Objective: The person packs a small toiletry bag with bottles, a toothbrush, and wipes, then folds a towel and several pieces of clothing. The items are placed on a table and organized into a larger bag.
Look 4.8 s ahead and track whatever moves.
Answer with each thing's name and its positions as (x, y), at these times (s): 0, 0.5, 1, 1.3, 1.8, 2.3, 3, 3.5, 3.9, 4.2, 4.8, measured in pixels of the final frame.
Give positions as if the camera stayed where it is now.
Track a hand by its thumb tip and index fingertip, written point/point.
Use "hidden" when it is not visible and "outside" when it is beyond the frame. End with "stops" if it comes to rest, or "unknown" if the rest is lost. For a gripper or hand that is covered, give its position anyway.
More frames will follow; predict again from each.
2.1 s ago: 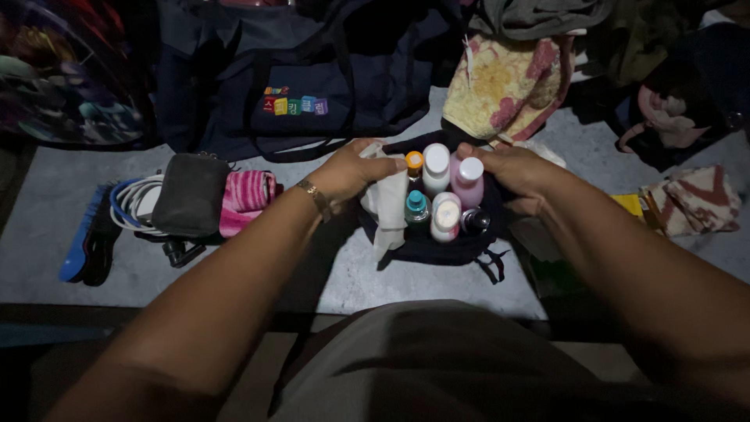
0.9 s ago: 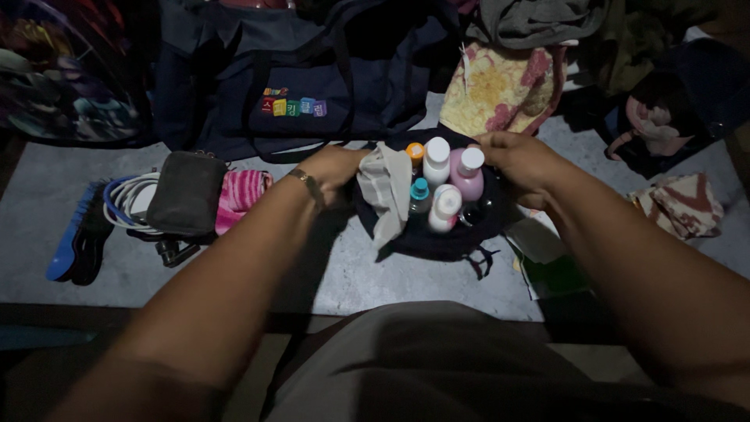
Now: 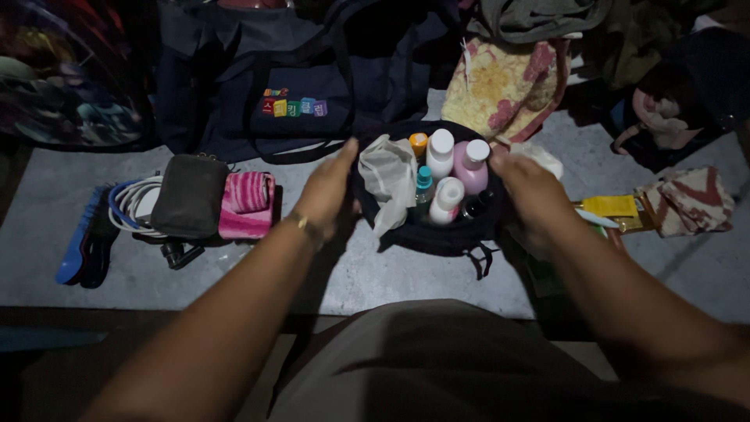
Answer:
dark toiletry bag with bottles: (427, 188) (427, 178) (420, 169) (423, 168) (423, 174) (428, 169) (422, 168) (429, 175) (427, 180) (423, 184) (430, 186)
light blue toothbrush: (592, 218) (592, 218) (592, 218) (541, 193) (565, 138) (545, 98) (420, 180) (397, 170) stops
left hand: (355, 142)/(378, 162) (394, 201)/(383, 204) (391, 192)/(388, 195) (397, 194)/(399, 201) (418, 198)/(431, 205) (422, 203)/(438, 201) (407, 202)/(419, 206) (336, 125)/(340, 126) (362, 123)/(377, 131) stops
right hand: (500, 165)/(493, 165) (474, 207)/(476, 202) (476, 194)/(478, 197) (535, 197)/(538, 184) (555, 144)/(575, 121) (555, 94)/(673, 11) (434, 188)/(422, 140) (488, 127)/(472, 127) (477, 139)/(472, 149) (474, 145)/(460, 148) (491, 160)/(478, 165)

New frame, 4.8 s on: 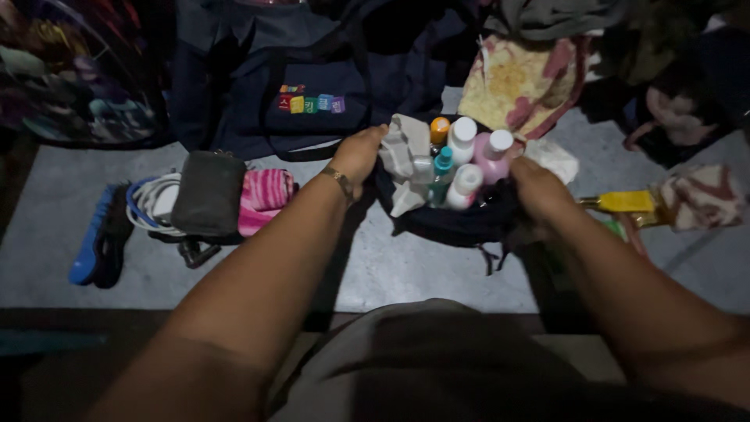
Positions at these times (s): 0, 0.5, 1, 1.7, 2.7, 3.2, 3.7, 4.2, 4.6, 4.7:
flat white packet: (543, 220) (543, 220) (540, 210) (658, 232) (607, 243) (610, 237) (632, 231) (701, 244) outside outside
green wipes packet: (586, 260) (586, 260) (586, 260) (586, 260) (580, 282) (589, 275) (608, 269) (674, 284) (727, 296) (740, 298)
yellow tube: (623, 202) (623, 202) (623, 202) (623, 202) (623, 202) (620, 194) (631, 228) (745, 254) stops
reddish-brown slim tube: (633, 234) (633, 234) (633, 234) hidden hidden hidden (668, 215) outside outside outside
left hand: (387, 125)/(398, 131) (380, 126)/(392, 133) (371, 135)/(389, 140) (534, 264)/(528, 276) (607, 247)/(605, 233) (603, 239)/(600, 225) (618, 233)/(615, 222) (683, 243)/(670, 236) (734, 255)/(710, 229) (739, 261)/(699, 216)
right hand: (514, 158)/(500, 163) (648, 213)/(650, 209) (523, 217)/(562, 184) (665, 221)/(657, 238) (618, 225)/(600, 229) (664, 206)/(656, 195) (660, 236)/(672, 225) outside outside outside

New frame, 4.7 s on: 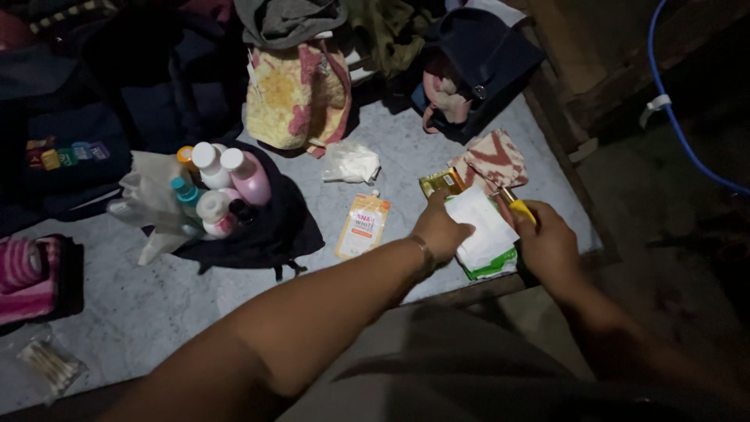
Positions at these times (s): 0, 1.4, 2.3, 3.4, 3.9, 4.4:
dark toiletry bag with bottles: (218, 205) (218, 205) (218, 205) (218, 205) (224, 216) (326, 197)
flat white packet: (482, 227) (467, 204) (481, 225) (462, 247) stops
green wipes packet: (489, 258) (469, 248) (468, 238) (447, 253) stops
yellow tube: (521, 210) (543, 219) stops
orange and white sachet: (362, 226) (366, 209) (433, 161) (470, 198) stops
small white plastic bag of cotton: (350, 162) (350, 162) (461, 159) (225, 316) stops
left hand: (472, 228)/(448, 193) (364, 196)/(350, 193) (432, 150)/(431, 156) (84, 244)/(95, 230) (101, 188)/(155, 191) (224, 178)/(256, 187)
right hand: (521, 215)/(524, 202) (480, 210)/(484, 204) (483, 226)/(500, 193) (279, 220)/(280, 206) (268, 226)/(275, 236) (381, 186)/(374, 189)

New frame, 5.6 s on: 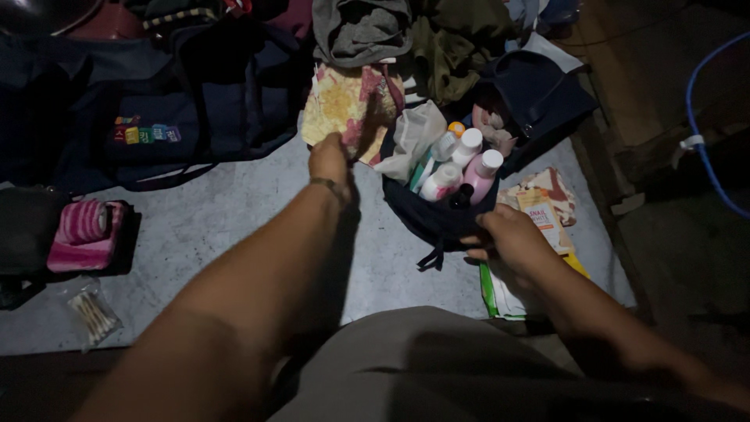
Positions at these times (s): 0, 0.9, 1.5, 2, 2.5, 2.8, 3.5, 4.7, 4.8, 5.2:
dark toiletry bag with bottles: (443, 182) (464, 178) stops
yellow floral towel: (349, 111) (314, 168) stops
gray zip pouch: (23, 232) (23, 232) (23, 232) (23, 232) (23, 232) (23, 232) (23, 232) outside outside outside
pink striped cloth: (86, 234) (86, 234) (86, 234) (86, 234) (86, 234) (86, 234) (86, 234) (11, 242) (2, 241) outside
left hand: (336, 130)/(345, 137) (266, 198)/(277, 188) (32, 265)/outside outside outside outside outside (40, 288)/outside (31, 284)/outside outside
right hand: (480, 218)/(469, 218) (362, 215)/(369, 193) (275, 237)/(286, 219) (244, 225)/(252, 216) (235, 215)/(242, 208) (246, 209)/(250, 203) (234, 218)/(239, 212) (236, 218)/(240, 213) (232, 218)/(238, 213) (238, 220)/(243, 216)

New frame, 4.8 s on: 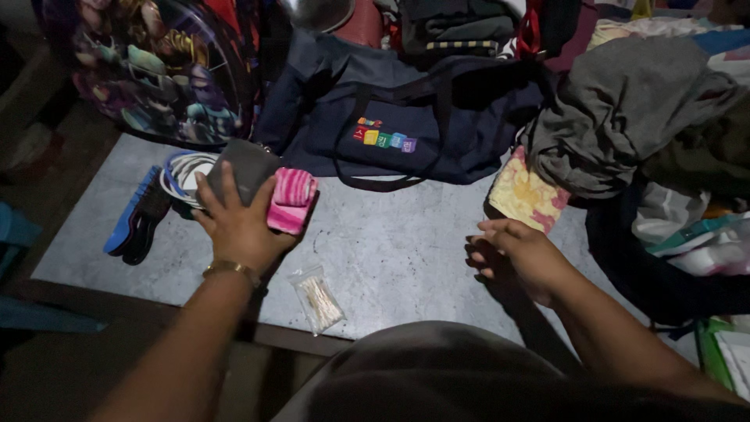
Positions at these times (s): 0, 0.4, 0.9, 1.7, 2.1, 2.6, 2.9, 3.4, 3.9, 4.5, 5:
gray zip pouch: (243, 173) (220, 168) (226, 173) stops
coiled white and blue cables: (186, 177) (166, 168) (172, 169) stops
pink striped cloth: (292, 200) (272, 191) stops
clear bag of cotton swabs: (318, 300) (318, 300) (287, 273) (242, 247) stops
small black clip-like item: hidden hidden (243, 256) (221, 241) stops
black garment with red drawstring: (548, 26) (548, 26) (548, 26) (548, 26) (548, 26) (548, 26) (566, 8) (589, 26) (674, 53) (609, 271) (623, 285)
left hand: (296, 242)/(275, 181) (275, 232)/(247, 173) (304, 290)/(298, 254) (316, 275)/(323, 248) (399, 277)/(410, 260) (509, 127)/(512, 94) (570, 43)/outside (616, 1)/(601, 15) outside/(662, 13) (583, 285)/(571, 319) (611, 336)/(593, 351)
right hand: (488, 231)/(479, 227) (493, 235)/(485, 231) (487, 237)/(477, 236) (531, 250)/(520, 253) (553, 243)/(538, 244) (585, 240)/(570, 238) (613, 237)/(593, 234) (623, 242)/(601, 236) (647, 204)/(597, 208) (585, 242)/(560, 237) (569, 259)/(545, 271)

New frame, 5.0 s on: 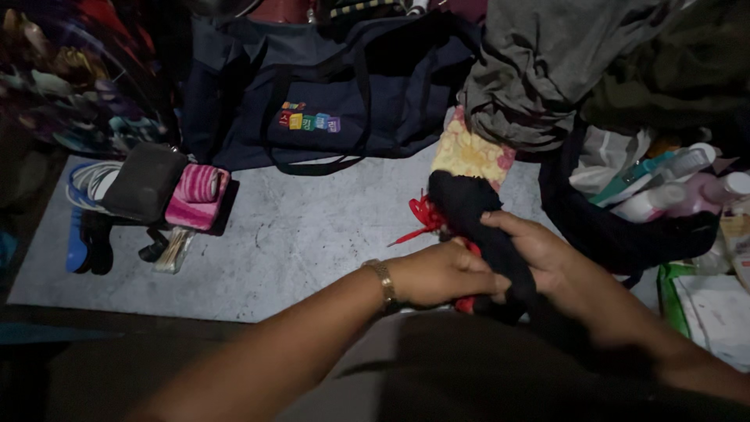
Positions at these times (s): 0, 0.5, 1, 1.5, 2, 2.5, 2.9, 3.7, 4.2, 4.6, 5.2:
yellow floral towel: (472, 155) (466, 167) (462, 140) (413, 88) (350, 108) (424, 202) (424, 100) (403, 204) (393, 197) (400, 203) (397, 162)
gray garment: (551, 64) (551, 64) (547, 60) (536, 50) (453, 160) (453, 128) stops
black garment with red drawstring: (478, 240) (529, 214) (517, 255) stops
left hand: (502, 289)/(496, 306) (457, 181)/(456, 182) (446, 133)/(446, 134) (358, 71)/(373, 62) (306, 12)/outside (404, 137)/(419, 136) (283, 43)/(278, 16) (309, 164)/(308, 164) (319, 182)/(312, 175) (324, 209)/(310, 200) (251, 156)/(255, 159)
right hand: (481, 217)/(463, 232) (528, 232)/(552, 188) (526, 145)/(542, 108) (571, 94)/(546, 103) (522, 127)/(521, 120) (490, 150)/(478, 145) (635, 30)/(615, 8) (477, 165)/(476, 161) (461, 161)/(468, 155) (480, 147)/(480, 146) (541, 91)/(536, 96)

